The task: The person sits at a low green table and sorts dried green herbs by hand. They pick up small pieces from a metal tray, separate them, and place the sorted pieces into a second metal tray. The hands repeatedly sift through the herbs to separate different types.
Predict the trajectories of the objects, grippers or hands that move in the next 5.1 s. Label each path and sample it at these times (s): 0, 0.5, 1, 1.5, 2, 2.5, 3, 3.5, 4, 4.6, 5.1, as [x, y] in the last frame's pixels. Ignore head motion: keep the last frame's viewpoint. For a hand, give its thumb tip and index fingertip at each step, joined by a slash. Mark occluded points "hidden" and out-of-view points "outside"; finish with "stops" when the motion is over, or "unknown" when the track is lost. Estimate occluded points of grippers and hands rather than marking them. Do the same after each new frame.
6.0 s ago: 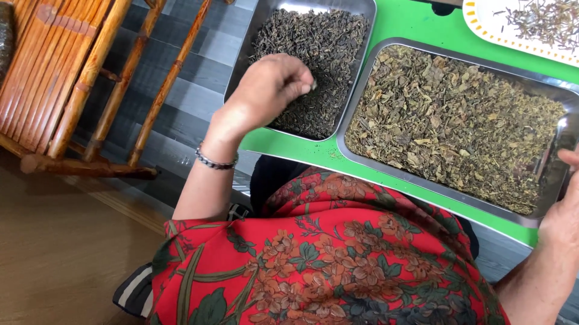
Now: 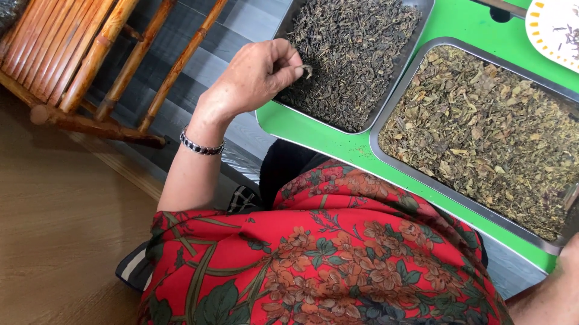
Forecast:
left hand: [295, 74]/[293, 76] [391, 94]/[389, 93] [559, 203]/[558, 200] [524, 178]/[524, 176] [543, 235]/[547, 228] [551, 165]/[552, 171] [558, 159]/[558, 168] [555, 143]/[539, 159] [544, 177]/[547, 182] [550, 148]/[542, 159] [497, 145]/[492, 155]

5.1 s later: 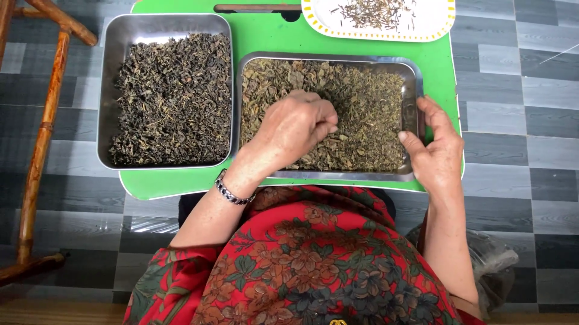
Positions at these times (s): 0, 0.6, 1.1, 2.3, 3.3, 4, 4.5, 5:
left hand: [328, 116]/[330, 125] [339, 124]/[341, 131] [338, 127]/[340, 131] [350, 138]/[352, 131] [202, 91]/[200, 90] [182, 104]/[177, 96] [197, 103]/[195, 100] [329, 134]/[331, 129]
right hand: [399, 136]/[418, 106] [364, 143]/[367, 140] [367, 139]/[368, 136] [373, 135]/[370, 135] [376, 143]/[377, 142] [376, 138]/[375, 133] [369, 132]/[373, 135] [378, 136]/[377, 135]

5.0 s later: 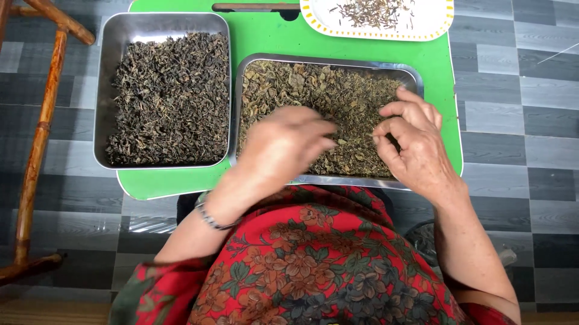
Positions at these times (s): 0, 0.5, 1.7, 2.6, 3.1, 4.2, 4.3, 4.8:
left hand: [328, 135]/[329, 130] [377, 129]/[378, 128] [349, 112]/[351, 121] [352, 128]/[354, 131] [349, 170]/[355, 151] [341, 163]/[346, 142] [342, 164]/[346, 140] [346, 162]/[356, 138]
right hand: [378, 136]/[376, 135] [386, 137]/[386, 135] [392, 140]/[393, 137] [381, 130]/[386, 135] [378, 164]/[383, 154] [381, 145]/[385, 142] [360, 159]/[365, 146] [393, 146]/[390, 133]

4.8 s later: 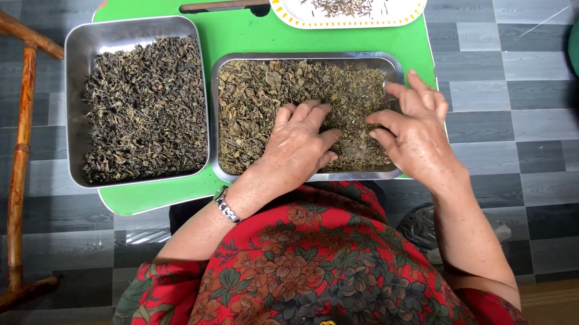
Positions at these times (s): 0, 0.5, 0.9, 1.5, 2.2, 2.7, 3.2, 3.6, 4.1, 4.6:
left hand: [329, 157]/[337, 132] [322, 148]/[333, 144] [324, 147]/[328, 141] [334, 147]/[341, 136] [353, 144]/[362, 128] [372, 137]/[372, 137] [336, 124]/[324, 121] [183, 116]/[175, 122] [137, 129]/[135, 125] [331, 141]/[339, 123]
right hand: [375, 137]/[371, 124] [364, 147]/[365, 138] [378, 137]/[371, 131] [360, 142]/[362, 142] [358, 136]/[358, 134] [363, 141]/[360, 139] [357, 128]/[358, 123] [357, 139]/[358, 129] [365, 138]/[365, 141] [366, 135]/[368, 138]

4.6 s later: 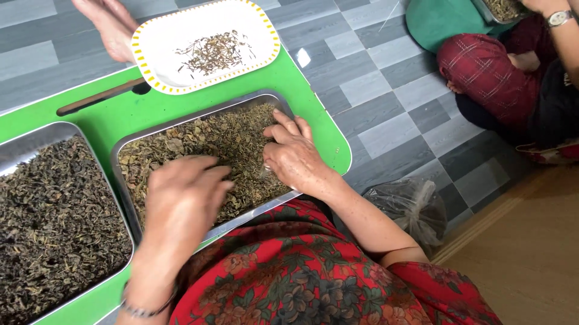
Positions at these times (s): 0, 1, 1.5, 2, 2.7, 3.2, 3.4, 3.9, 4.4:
left hand: [226, 185]/[225, 169] [241, 175]/[249, 173] [251, 171]/[256, 176] [268, 159]/[269, 149] [269, 153]/[266, 147] [244, 138]/[251, 149] [237, 142]/[245, 149] [234, 150]/[241, 149] [238, 155]/[244, 153]
right hand: [270, 163]/[273, 165] [281, 157]/[275, 157] [287, 157]/[275, 142] [286, 156]/[278, 140] [284, 158]/[276, 143] [284, 157]/[275, 143] [283, 157]/[274, 144] [288, 147]/[283, 146] [279, 149]/[279, 150]

